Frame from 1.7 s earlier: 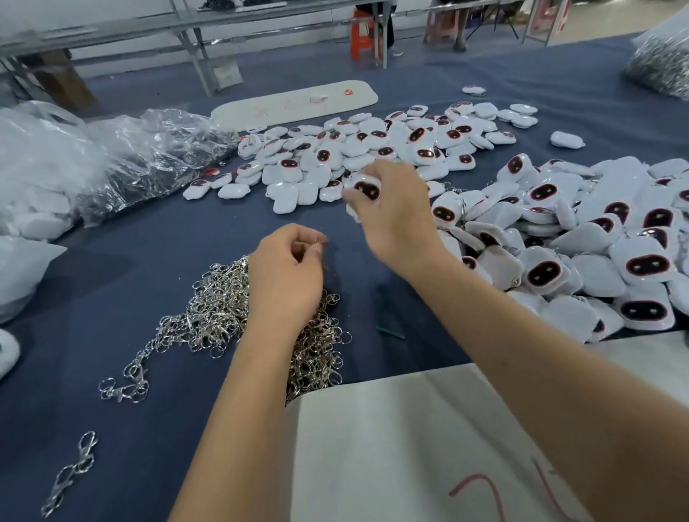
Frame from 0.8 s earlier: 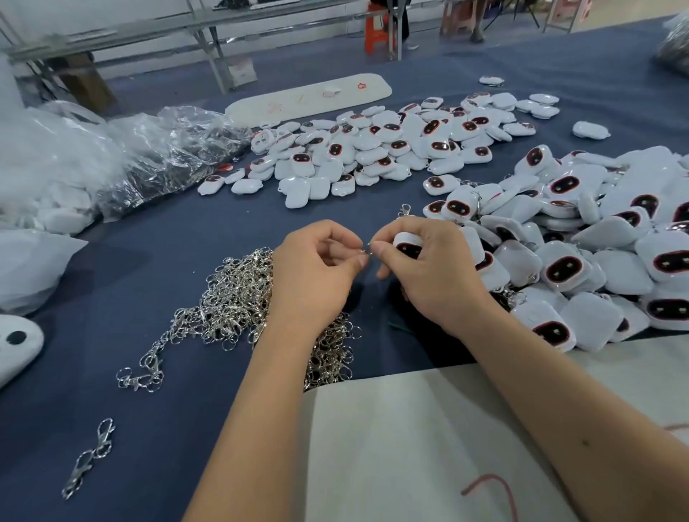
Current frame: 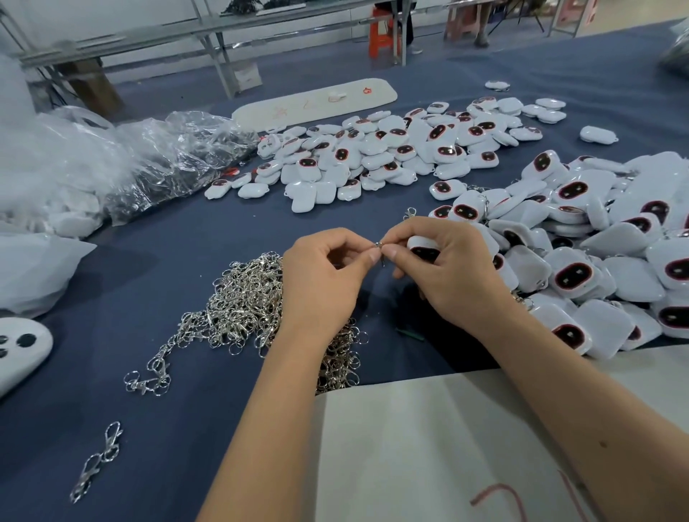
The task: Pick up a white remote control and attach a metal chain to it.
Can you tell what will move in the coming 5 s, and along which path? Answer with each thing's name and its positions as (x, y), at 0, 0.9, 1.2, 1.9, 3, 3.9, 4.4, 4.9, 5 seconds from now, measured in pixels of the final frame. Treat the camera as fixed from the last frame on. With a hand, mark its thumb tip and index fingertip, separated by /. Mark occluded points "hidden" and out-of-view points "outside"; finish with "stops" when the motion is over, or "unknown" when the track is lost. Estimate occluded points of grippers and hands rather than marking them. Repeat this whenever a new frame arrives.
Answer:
white remote control: (423, 250) (415, 252) (416, 253) (416, 251) (425, 226) (425, 241) (423, 242) stops
metal chain clasp: (380, 252) (379, 268) (380, 268) (379, 261) (386, 261) (394, 271) (398, 275) stops
left hand: (375, 254)/(380, 254) (369, 260)/(377, 265) (368, 260)/(376, 267) (371, 258)/(378, 261) (375, 260)/(382, 262) (383, 275)/(389, 276) (385, 280)/(388, 282) stops
right hand: (388, 248)/(384, 253) (387, 254)/(383, 258) (389, 253)/(385, 258) (389, 251)/(384, 256) (412, 223)/(406, 214) (406, 226)/(401, 233) (405, 228)/(400, 237) (405, 236)/(397, 241) (404, 236)/(397, 239)

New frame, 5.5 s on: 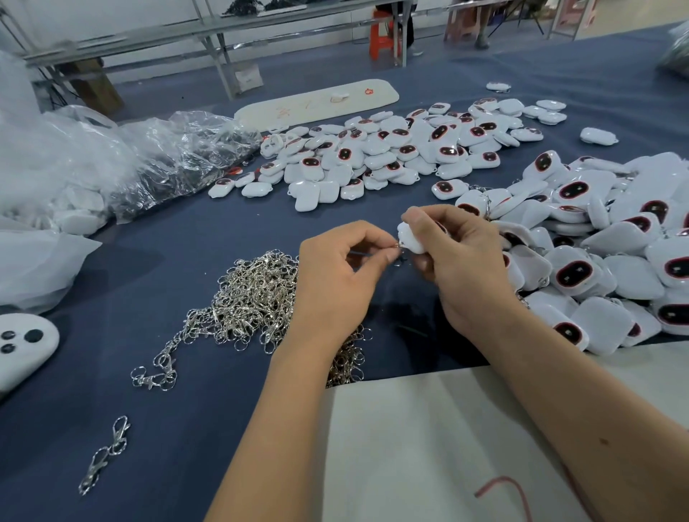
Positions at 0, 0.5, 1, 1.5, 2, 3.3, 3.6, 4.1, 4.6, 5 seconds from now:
white remote control: (416, 236) (391, 236) (408, 221) (414, 223) (411, 219) (408, 225) (409, 225) (435, 219) stops
metal chain clasp: (399, 258) (390, 251) (380, 244) (382, 262) (383, 225) (381, 240) (386, 250) hidden hidden hidden
white remote control: (307, 197) (307, 197) (307, 197) (307, 197) (307, 197) (307, 197) (307, 197) (307, 197) (304, 200) (333, 228)
left hand: (390, 253)/(394, 251) (363, 264)/(365, 271) (377, 237)/(371, 231) (377, 251)/(381, 248) (382, 235)/(381, 226) (372, 246)/(379, 250) (377, 248)/(379, 253) (358, 281)/(340, 274) (324, 270)/(321, 270) (333, 267)/(324, 267)
right hand: (410, 215)/(406, 223) (377, 257)/(388, 234) (405, 222)/(404, 212) (404, 222)/(410, 217) (407, 218)/(412, 213) (401, 216)/(403, 215) (392, 223)/(407, 221) (374, 224)/(378, 192) (320, 237)/(282, 211) (342, 230)/(322, 220)

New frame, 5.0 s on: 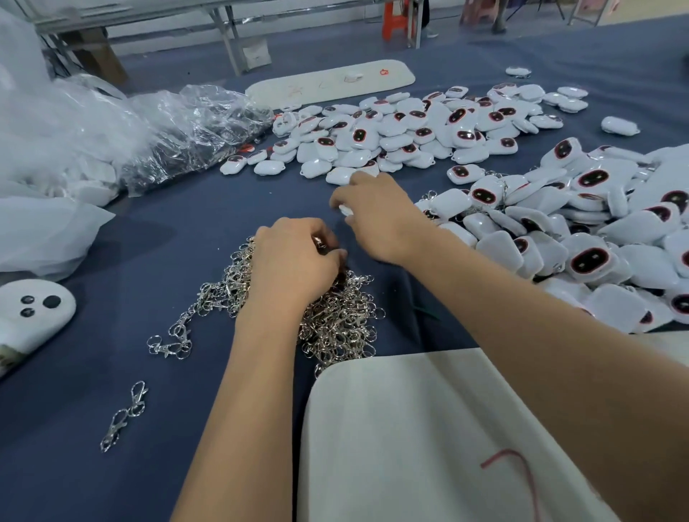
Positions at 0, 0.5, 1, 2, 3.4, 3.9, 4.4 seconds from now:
white remote control: (347, 209) (420, 239) (430, 248) (431, 246) (435, 243) stops
left hand: (347, 247)/(338, 247) (376, 262)/(365, 267) (380, 228)/(385, 233) (375, 232)/(381, 230) (392, 226)/(375, 222) (394, 223)/(393, 226) (392, 226)/(404, 227)
right hand: (355, 211)/(336, 200) (403, 234)/(400, 223) (398, 229)/(391, 235) (403, 231)/(395, 233) (398, 227)/(390, 219) (409, 216)/(401, 223) (408, 215)/(399, 221)

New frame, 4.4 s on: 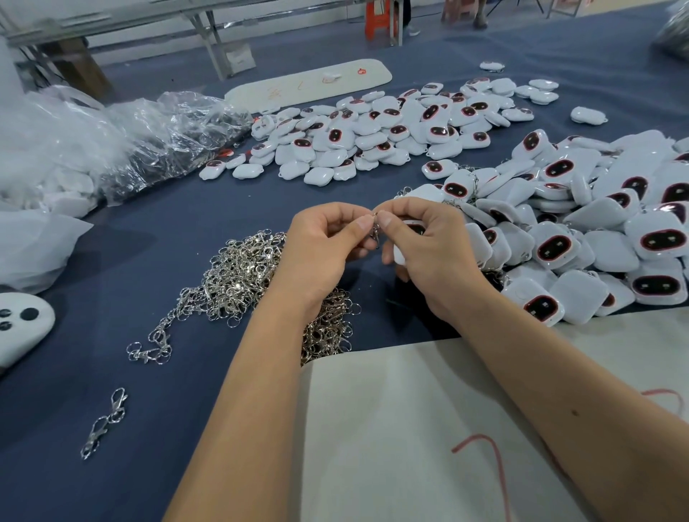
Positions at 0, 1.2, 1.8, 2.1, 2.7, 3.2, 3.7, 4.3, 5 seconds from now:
white remote control: (409, 237) (414, 229) (417, 216) (422, 217) (412, 208) (408, 215) (405, 219) (398, 229) (401, 231)
metal chain clasp: (375, 226) (375, 230) (373, 227) (379, 236) (386, 244) (385, 250) (383, 253) (365, 233) (373, 225)
left hand: (365, 223)/(376, 224) (361, 219)/(368, 224) (354, 220)/(363, 228) (365, 226)/(370, 233) (374, 243)/(381, 244) (373, 243)/(378, 246) (364, 238)/(374, 243) (353, 223)/(362, 231) (357, 218)/(368, 222)
right hand: (380, 212)/(371, 218) (381, 217)/(377, 222) (403, 220)/(410, 189) (419, 189)/(423, 176) (400, 193)/(406, 185) (397, 207)/(393, 192) (394, 210)/(390, 202) (380, 225)/(362, 222) (378, 217)/(370, 218)

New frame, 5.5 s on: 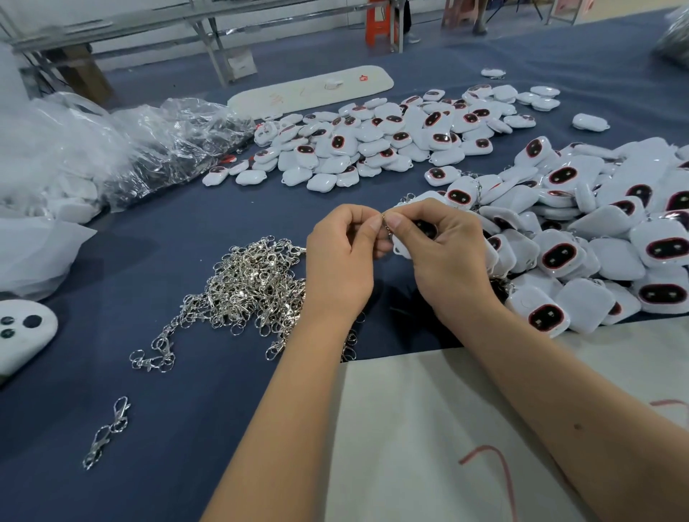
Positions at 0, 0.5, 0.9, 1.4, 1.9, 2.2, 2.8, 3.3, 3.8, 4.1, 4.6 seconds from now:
white remote control: (413, 235) (416, 211) (410, 218) (408, 225) (413, 229) (414, 226) (403, 215) (396, 215) (401, 207) stops
metal chain clasp: (385, 228) (388, 239) (385, 250) (386, 253) (392, 256) (393, 249) (383, 232) (367, 238) (378, 226) (371, 236) (373, 219)
left hand: (368, 221)/(379, 226) (368, 233)/(378, 241) (368, 237)/(377, 246) (369, 250)/(377, 252) (366, 249)/(376, 244) (376, 243)/(383, 242) (372, 233)/(373, 231) (359, 229)/(364, 229) (371, 222)/(378, 220) (359, 219)/(369, 220) (366, 222)/(370, 217)
right hand: (391, 218)/(384, 220) (404, 206)/(408, 190) (396, 213)/(396, 191) (399, 220)/(396, 202) (397, 225)/(398, 217) (399, 223)/(399, 216) (390, 216)/(391, 200) (387, 216)/(389, 201) (392, 209)/(395, 193) (388, 213)/(392, 200) (391, 212)/(397, 191)

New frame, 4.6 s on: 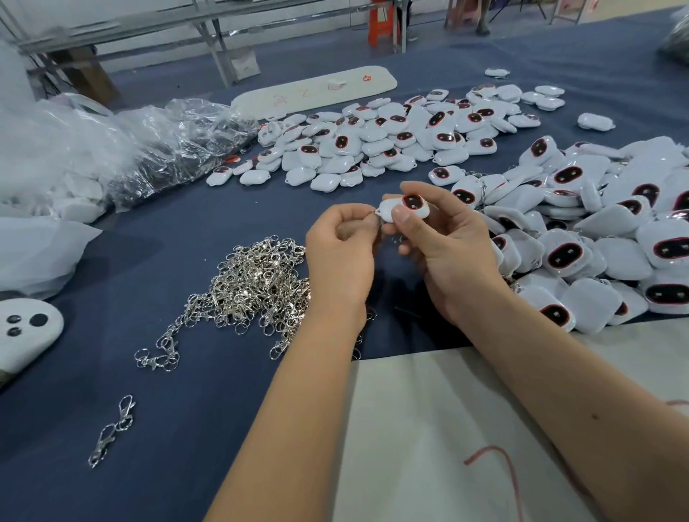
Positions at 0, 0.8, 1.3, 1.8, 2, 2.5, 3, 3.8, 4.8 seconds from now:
white remote control: (403, 208) (403, 214) (422, 214) (440, 213) (448, 213) stops
metal chain clasp: (377, 219) (380, 235) hidden hidden hidden hidden hidden hidden hidden
white remote control: (325, 183) (325, 183) (325, 183) (323, 183) (343, 178) (344, 238) (412, 240) (417, 233) (411, 241)
metal chain clasp: hidden hidden hidden (317, 257) (301, 230) (321, 230) (365, 245) (373, 234) (367, 248)
left hand: (370, 221)/(374, 217) (370, 235)/(377, 234) (330, 248)/(316, 241) (303, 241)/(308, 249) (283, 227)/(295, 232) (302, 233)/(330, 223) (366, 233)/(358, 227) (368, 237)/(365, 233) (360, 245)/(364, 249)
right hand: (395, 211)/(401, 191) (391, 218)/(399, 198) (405, 214)/(403, 180) (337, 216)/(305, 192) (325, 226)/(322, 208) (345, 238)/(338, 224) (373, 237)/(366, 237) (382, 231)/(378, 232) (374, 245)/(367, 245)

